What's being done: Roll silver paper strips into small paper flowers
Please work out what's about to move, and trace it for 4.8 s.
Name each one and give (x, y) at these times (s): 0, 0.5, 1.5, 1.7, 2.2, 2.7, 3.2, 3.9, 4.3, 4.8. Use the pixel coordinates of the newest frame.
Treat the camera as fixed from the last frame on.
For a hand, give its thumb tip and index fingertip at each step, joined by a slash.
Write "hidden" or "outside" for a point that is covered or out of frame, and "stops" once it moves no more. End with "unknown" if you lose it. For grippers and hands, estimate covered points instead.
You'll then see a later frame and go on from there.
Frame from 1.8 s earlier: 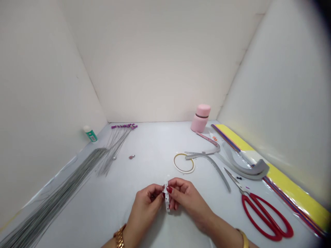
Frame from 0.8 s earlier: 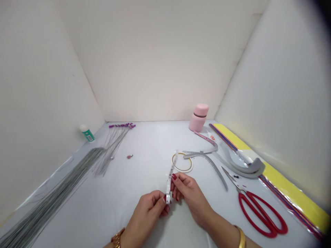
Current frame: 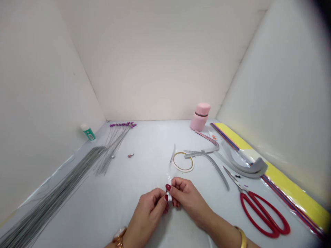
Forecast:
left hand: (167, 194)/(171, 206) (167, 197)/(172, 201) (167, 193)/(172, 198) (165, 196)/(172, 198) (170, 194)/(171, 200) (169, 192)/(170, 195) (165, 193)/(168, 194) (165, 194)/(165, 198) (167, 192)/(165, 195) (162, 198)/(170, 202)

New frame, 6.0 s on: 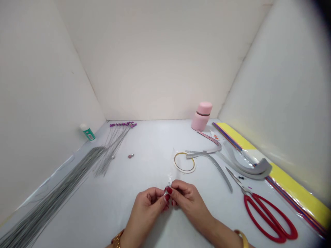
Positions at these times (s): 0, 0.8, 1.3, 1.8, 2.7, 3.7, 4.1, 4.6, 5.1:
silver patterned paper strip: (170, 181) (169, 182) (166, 183) (160, 187) (160, 192) (164, 197) (164, 192) stops
left hand: (171, 195)/(171, 203) (167, 190)/(168, 197) (165, 188)/(166, 195) (164, 194)/(165, 195) (166, 191)/(169, 190) (168, 189)/(167, 194) (169, 191)/(169, 188) (166, 193)/(166, 195) (166, 192)/(164, 197)
right hand: (168, 189)/(170, 201) (166, 188)/(171, 196) (167, 190)/(167, 197) (169, 187)/(170, 192) (168, 186)/(168, 196) (166, 193)/(169, 200) stops

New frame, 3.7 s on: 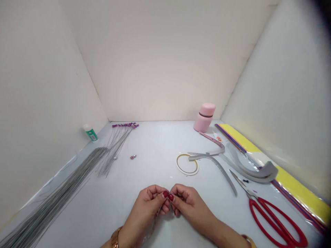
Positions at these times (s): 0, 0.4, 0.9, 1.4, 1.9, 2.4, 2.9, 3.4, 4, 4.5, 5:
silver patterned paper strip: (167, 200) (166, 194) (167, 195) (167, 194) (168, 195) (168, 198) (168, 197) (168, 198) (158, 188) (153, 192) (163, 192)
left hand: (170, 192)/(170, 196) (171, 193)/(171, 191) (168, 195)/(168, 198) (168, 195)/(166, 199) (169, 195)/(167, 199) (169, 192)/(164, 202) (168, 189)/(165, 201) (167, 192)/(166, 205) (173, 197)/(172, 198) (168, 192)/(164, 206) (163, 199)/(169, 189)

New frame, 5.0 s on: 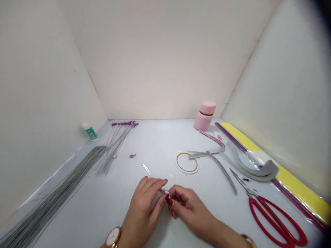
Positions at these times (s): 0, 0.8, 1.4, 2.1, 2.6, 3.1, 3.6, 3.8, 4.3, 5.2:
silver patterned paper strip: (163, 191) (167, 196) (167, 197) (167, 193) (167, 192) (169, 194) (168, 194) (162, 197) (156, 200) (159, 182)
left hand: (163, 198)/(169, 188) (168, 192)/(164, 205) (170, 190)/(168, 199) (171, 192)/(169, 195) (168, 195)/(168, 200) (166, 189)/(165, 200) (168, 193)/(168, 203) (169, 193)/(168, 202) (165, 195)/(169, 206) (163, 196)/(168, 191)
right hand: (168, 199)/(171, 206) (169, 194)/(170, 202) (168, 197)/(170, 204) (169, 194)/(172, 200) (170, 190)/(172, 197) (171, 188)/(170, 197) (169, 194)/(171, 198) (169, 193)/(172, 198) (169, 198)/(171, 202) (171, 191)/(172, 196)

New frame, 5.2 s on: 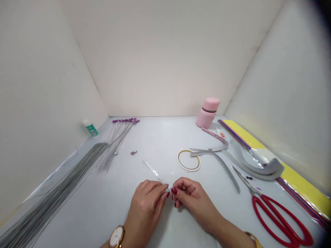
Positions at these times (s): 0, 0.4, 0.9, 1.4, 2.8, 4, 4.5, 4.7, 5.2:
silver patterned paper strip: (160, 179) (164, 181) (172, 181) (169, 193) (167, 195) (183, 222) (182, 224) (181, 224) (182, 220)
left hand: (164, 194)/(170, 189) (167, 192)/(170, 199) (170, 189)/(170, 197) (169, 187)/(165, 197) (167, 189)/(167, 192) (167, 187)/(166, 190) (164, 191)/(166, 191) (163, 193)/(171, 193) (166, 189)/(169, 183)
right hand: (172, 188)/(173, 194) (170, 191)/(171, 197) (171, 192)/(172, 199) (171, 190)/(169, 196) (167, 196)/(170, 202) (169, 192)/(168, 199) (167, 191)/(167, 199) (169, 190)/(169, 201) (171, 187)/(170, 197)

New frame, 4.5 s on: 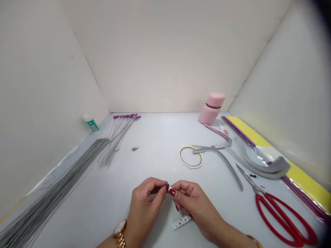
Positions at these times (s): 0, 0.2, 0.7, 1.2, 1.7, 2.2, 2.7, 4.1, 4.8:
silver patterned paper strip: (184, 220) (183, 221) (184, 217) (185, 220) (185, 218) (182, 216) (177, 215) (179, 213) (180, 212)
left hand: (166, 188)/(168, 188) (165, 190)/(173, 190) (168, 186)/(171, 180) (169, 185)/(170, 188) (170, 186)/(171, 190) (168, 185)/(168, 190) (166, 189)/(170, 191) (168, 185)/(169, 187) (165, 189)/(173, 190)
right hand: (169, 188)/(169, 195) (171, 187)/(171, 198) (173, 184)/(172, 193) (171, 189)/(174, 203) (171, 193)/(175, 209) (169, 194)/(172, 207) (169, 192)/(170, 206) (170, 190)/(169, 202) (172, 188)/(169, 193)

